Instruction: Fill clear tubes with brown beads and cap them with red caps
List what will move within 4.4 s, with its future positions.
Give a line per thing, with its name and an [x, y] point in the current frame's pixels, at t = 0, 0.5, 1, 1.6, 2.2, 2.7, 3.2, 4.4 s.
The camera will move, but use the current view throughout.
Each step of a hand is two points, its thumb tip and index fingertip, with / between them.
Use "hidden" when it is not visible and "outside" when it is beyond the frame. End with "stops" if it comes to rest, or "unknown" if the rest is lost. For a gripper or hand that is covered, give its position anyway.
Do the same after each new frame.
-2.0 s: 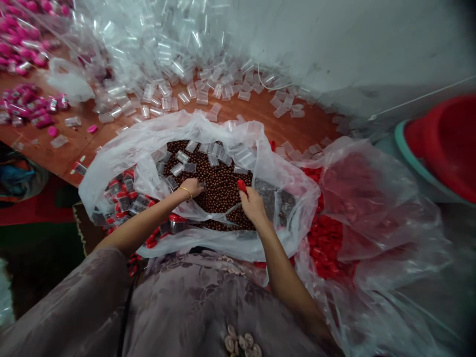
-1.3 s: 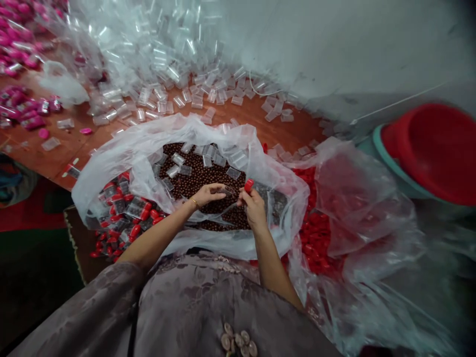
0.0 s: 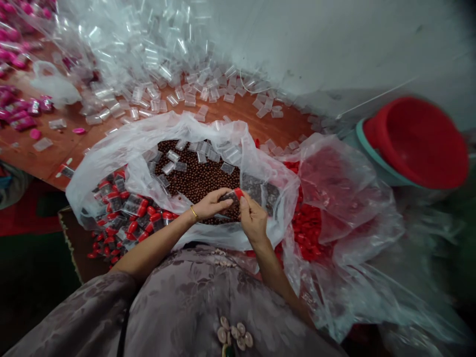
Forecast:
clear plastic tube: [230, 197] [232, 203] [230, 209] [234, 224] [171, 211] hidden hidden hidden
red cap: [239, 193] [244, 203] [240, 208] [241, 225] [178, 210] hidden hidden hidden
clear plastic tube: hidden hidden hidden hidden hidden [169, 169] hidden [209, 191]
red cap: hidden hidden hidden hidden hidden hidden [285, 224] [220, 183]
left hand: [235, 202]/[237, 198] [242, 212]/[241, 206] [242, 215]/[239, 212] [235, 231]/[236, 227] [180, 216]/[176, 216] [167, 184]/[167, 178] [192, 179]/[180, 175] [213, 194]/[209, 195]
right hand: [242, 201]/[236, 190] [245, 212]/[244, 192] [242, 217]/[236, 200] [255, 196]/[234, 183] [283, 204]/[276, 200] unknown

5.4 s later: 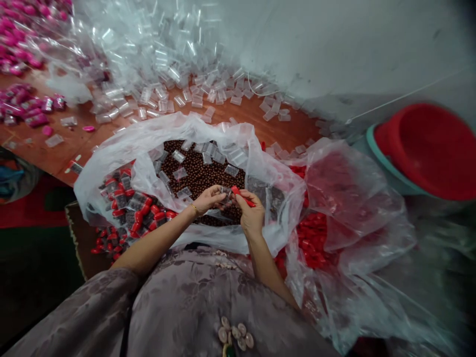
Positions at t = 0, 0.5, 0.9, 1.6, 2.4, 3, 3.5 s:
clear plastic tube: [225, 193] [233, 197] [228, 200] [231, 218] [226, 212] [221, 207] [221, 227]
red cap: [235, 190] [241, 193] [236, 198] [238, 219] [232, 211] [226, 203] [229, 230]
left hand: [228, 196]/[227, 193] [233, 202]/[232, 197] [239, 206]/[236, 203] [235, 221]/[234, 217] unknown
right hand: [238, 196]/[242, 195] [245, 200]/[241, 193] [239, 209]/[234, 197] [246, 193]/[232, 186] [313, 221]/[320, 215] [291, 222]/[283, 206] [237, 210]/[222, 199]

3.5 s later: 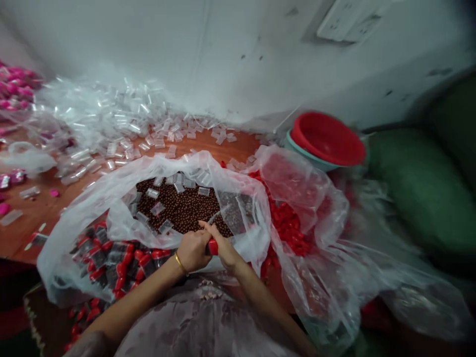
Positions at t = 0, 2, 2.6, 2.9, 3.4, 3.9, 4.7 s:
large translucent bag of brown beads: [171, 216] [197, 200] [188, 209] [188, 202] [188, 198] [185, 195] [186, 195]
left hand: [208, 249]/[210, 243] [169, 147]/[170, 144] [190, 156]/[196, 152] [169, 139]/[174, 144] [199, 208]/[191, 212] [206, 206]/[199, 206] [216, 230]/[215, 228]
right hand: [212, 226]/[199, 221] [254, 177]/[278, 161] [213, 166]/[213, 168] [217, 156]/[221, 144] [217, 216]/[219, 207] [224, 258]/[224, 235] [233, 258]/[230, 249]

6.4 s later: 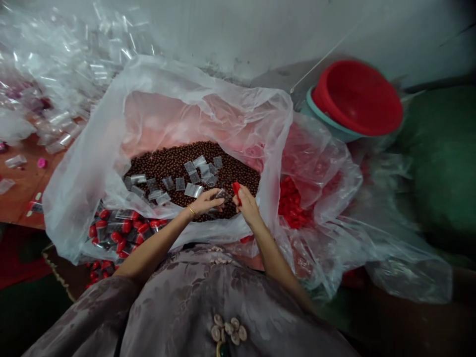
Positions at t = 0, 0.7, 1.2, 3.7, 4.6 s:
red cap: [237, 188] [229, 191] [229, 199] hidden hidden
clear plastic tube: hidden hidden hidden [203, 204] [225, 189]
red cap: hidden hidden hidden [307, 204] [250, 197]
left hand: [226, 200]/[225, 197] [227, 202]/[225, 199] [231, 205]/[228, 207] [209, 205]/[201, 210] [228, 194]/[229, 188]
right hand: [239, 190]/[232, 187] [234, 194]/[227, 189] [231, 206]/[225, 195] [299, 200]/[305, 197] [249, 180]/[243, 182]

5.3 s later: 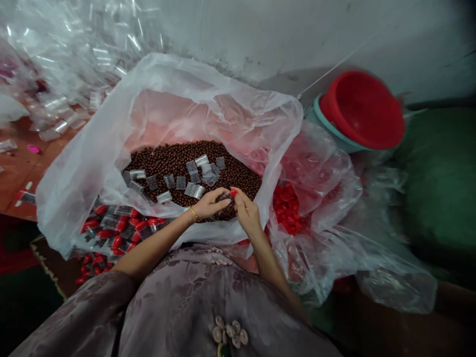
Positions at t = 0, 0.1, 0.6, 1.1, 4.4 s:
clear plastic tube: [225, 195] [226, 198] [229, 210] [223, 213] hidden
red cap: [234, 192] [234, 195] [238, 207] [232, 211] hidden
left hand: [232, 202]/[232, 199] [233, 204]/[232, 199] [240, 220]/[236, 214] [237, 225]/[230, 219] [206, 197]/[203, 195]
right hand: [237, 196]/[230, 189] [236, 198]/[231, 189] [240, 213]/[234, 200] [235, 220]/[230, 201] [230, 207]/[229, 204]

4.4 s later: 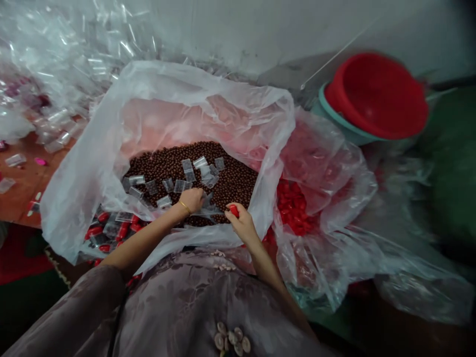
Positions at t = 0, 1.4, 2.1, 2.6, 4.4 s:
clear plastic tube: [204, 197] [221, 198] [223, 205] [231, 216] hidden
red cap: [234, 211] [240, 196] [231, 203] [239, 215] hidden
left hand: [206, 199]/[203, 197] [227, 207]/[229, 197] [234, 214]/[229, 211] [235, 225]/[232, 222] [193, 192]/[187, 188]
right hand: [229, 210]/[228, 207] [245, 193]/[235, 188] [233, 211]/[228, 195] [258, 190]/[230, 182] [249, 218]/[249, 213]

